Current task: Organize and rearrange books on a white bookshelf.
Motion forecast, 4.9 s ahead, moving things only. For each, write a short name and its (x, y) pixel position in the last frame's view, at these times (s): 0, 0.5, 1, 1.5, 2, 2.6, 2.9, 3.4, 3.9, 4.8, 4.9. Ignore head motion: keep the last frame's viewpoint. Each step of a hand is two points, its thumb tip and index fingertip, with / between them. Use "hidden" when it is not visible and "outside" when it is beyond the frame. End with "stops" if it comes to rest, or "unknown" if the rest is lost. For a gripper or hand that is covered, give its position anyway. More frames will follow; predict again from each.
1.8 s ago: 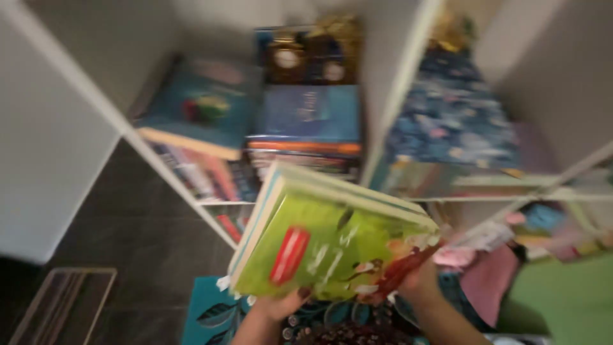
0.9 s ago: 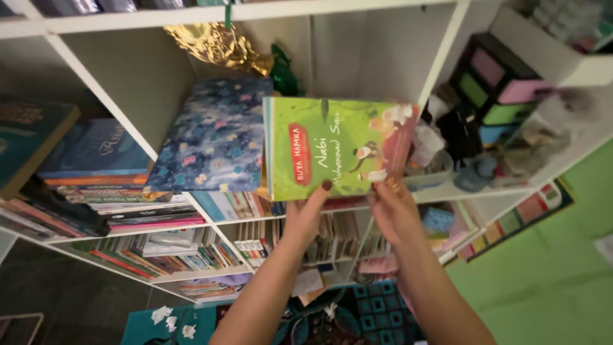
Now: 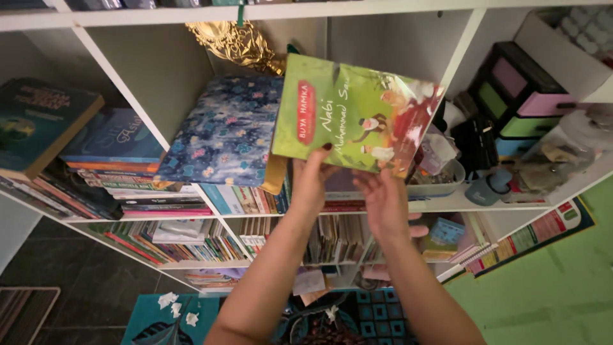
small stack of books with green illustrated cover: (354, 117) (365, 138) (344, 164) (335, 161) (334, 150) (341, 154) (337, 153) (337, 153) (339, 164) stops
lilac 'dibaca' book: (343, 184) (343, 184) (343, 184) (343, 184) (343, 184) (343, 184) (343, 184) (343, 184) (333, 202) (341, 207) (341, 206)
blue floral fabric pouch with yellow edge: (228, 134) (238, 126) (226, 121) (226, 128) stops
left hand: (325, 147)/(318, 135) (307, 170)/(306, 187) (299, 163)/(297, 153) (299, 198)/(302, 170) (285, 211)/(289, 189) (325, 220)/(320, 193) (304, 221)/(290, 193) (297, 210)/(288, 191) (289, 200)/(290, 213) (299, 203)/(286, 196) (300, 201)/(286, 196)
right hand: (387, 171)/(376, 158) (388, 171)/(379, 164) (371, 183)/(381, 173) (358, 197)/(362, 171) (358, 187)/(365, 162) (307, 147)/(330, 115) (379, 168)/(376, 169) (376, 201)/(384, 189) (384, 200)/(388, 207) (384, 197)/(392, 193) (386, 196)/(393, 197)

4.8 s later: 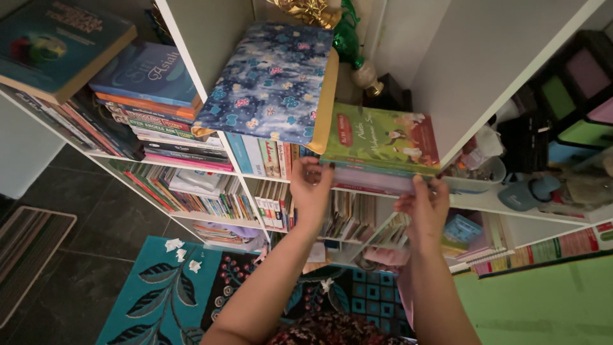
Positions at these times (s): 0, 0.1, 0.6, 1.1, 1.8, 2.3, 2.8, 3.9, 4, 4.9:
small stack of books with green illustrated cover: (379, 139) (380, 138) (384, 144) (377, 139) (377, 134) (380, 131) (372, 128) hidden hidden hidden
lilac 'dibaca' book: (374, 180) (375, 179) (390, 188) (375, 198) (414, 233) (415, 230) (255, 169) (47, 59) stops
pink self-discovery book: (189, 162) (189, 162) (189, 162) (189, 162) (189, 162) (189, 162) (189, 162) (189, 162) (189, 162) (204, 182)
left hand: (329, 170)/(316, 162) (330, 169)/(317, 161) (366, 168)/(385, 152) (360, 168)/(373, 152) (358, 171)/(371, 150) (360, 173)/(371, 152) (206, 255)/(218, 212) (145, 154)/(145, 158) (164, 174)/(166, 173) (211, 189)/(223, 192)
right hand: (418, 178)/(425, 176) (419, 178)/(426, 180) (422, 183)/(431, 183) (433, 208)/(436, 203) (488, 234)/(478, 221) (489, 220)/(478, 207) (359, 191)/(359, 150) (201, 158)/(203, 149) (220, 181)/(224, 173) (230, 191)/(240, 188)

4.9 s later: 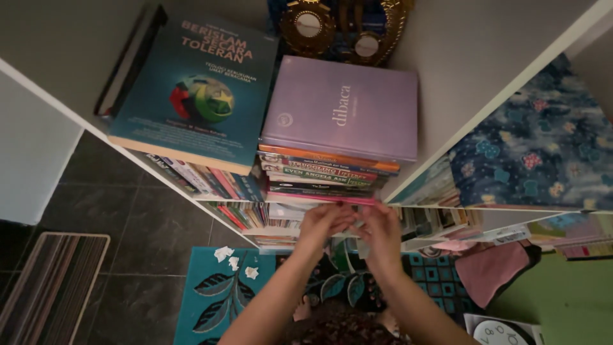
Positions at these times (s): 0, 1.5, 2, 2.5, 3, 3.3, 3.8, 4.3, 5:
pink self-discovery book: (321, 198) (313, 198) (318, 213) (322, 213) (322, 204) (327, 208) (324, 211) (322, 213) (318, 223)
left hand: (336, 208)/(346, 208) (315, 204)/(325, 204) (312, 218)/(309, 207) (319, 215)/(315, 211) (320, 201)/(314, 200) (319, 207)/(315, 201) (318, 209)/(320, 202) (315, 217)/(317, 209) (312, 243)/(313, 234)
right hand: (370, 212)/(374, 204) (366, 201)/(365, 203) (372, 221)/(370, 221) (343, 216)/(339, 208) (341, 214)/(341, 209) (348, 220)/(348, 215) (322, 207)/(330, 208) (315, 200)/(327, 204) (325, 209)/(323, 198)

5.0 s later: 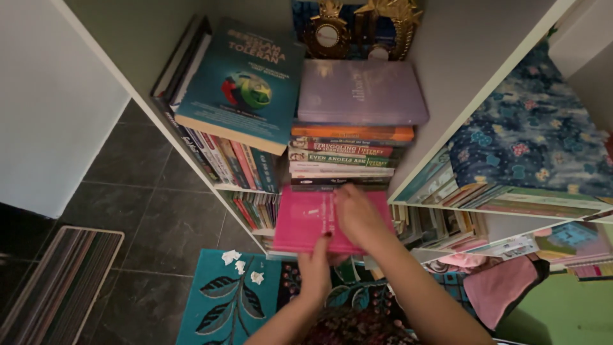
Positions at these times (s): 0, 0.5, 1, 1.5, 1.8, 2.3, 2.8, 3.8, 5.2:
pink self-discovery book: (330, 220) (338, 231) (394, 246) (584, 184) (603, 148) (556, 139) (574, 139) (600, 150) (604, 145)
blue floral fabric pouch with yellow edge: (530, 129) (530, 129) (530, 129) (530, 129) (530, 129) (530, 129) (561, 107) (549, 102) (535, 106)
left hand: (325, 238)/(326, 230) (331, 269)/(331, 261) (390, 307)/(393, 291) (597, 249)/(605, 234) outside (560, 168)/(554, 157) (546, 164)/(523, 177) (561, 145)/(547, 137) (563, 229)/(559, 204)
right hand: (339, 203)/(337, 194) (355, 240)/(368, 193) (464, 279)/(467, 236) outside outside (609, 192)/(587, 186) outside/(594, 177) (606, 192)/(597, 185) outside/(591, 193)

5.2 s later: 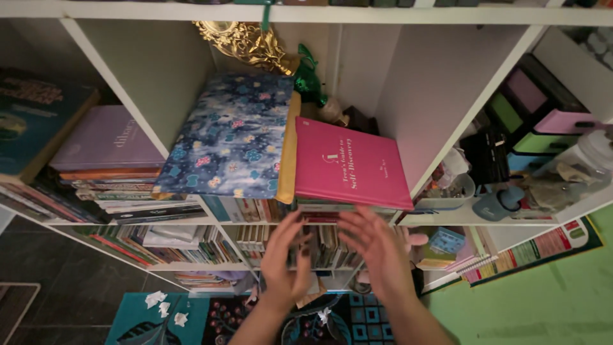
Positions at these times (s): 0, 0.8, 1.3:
left hand: (303, 245)/(298, 221) (190, 321)/(192, 222) outside/(174, 230)
right hand: (380, 220)/(358, 206) (379, 308)/(374, 215) (364, 327)/(364, 217)

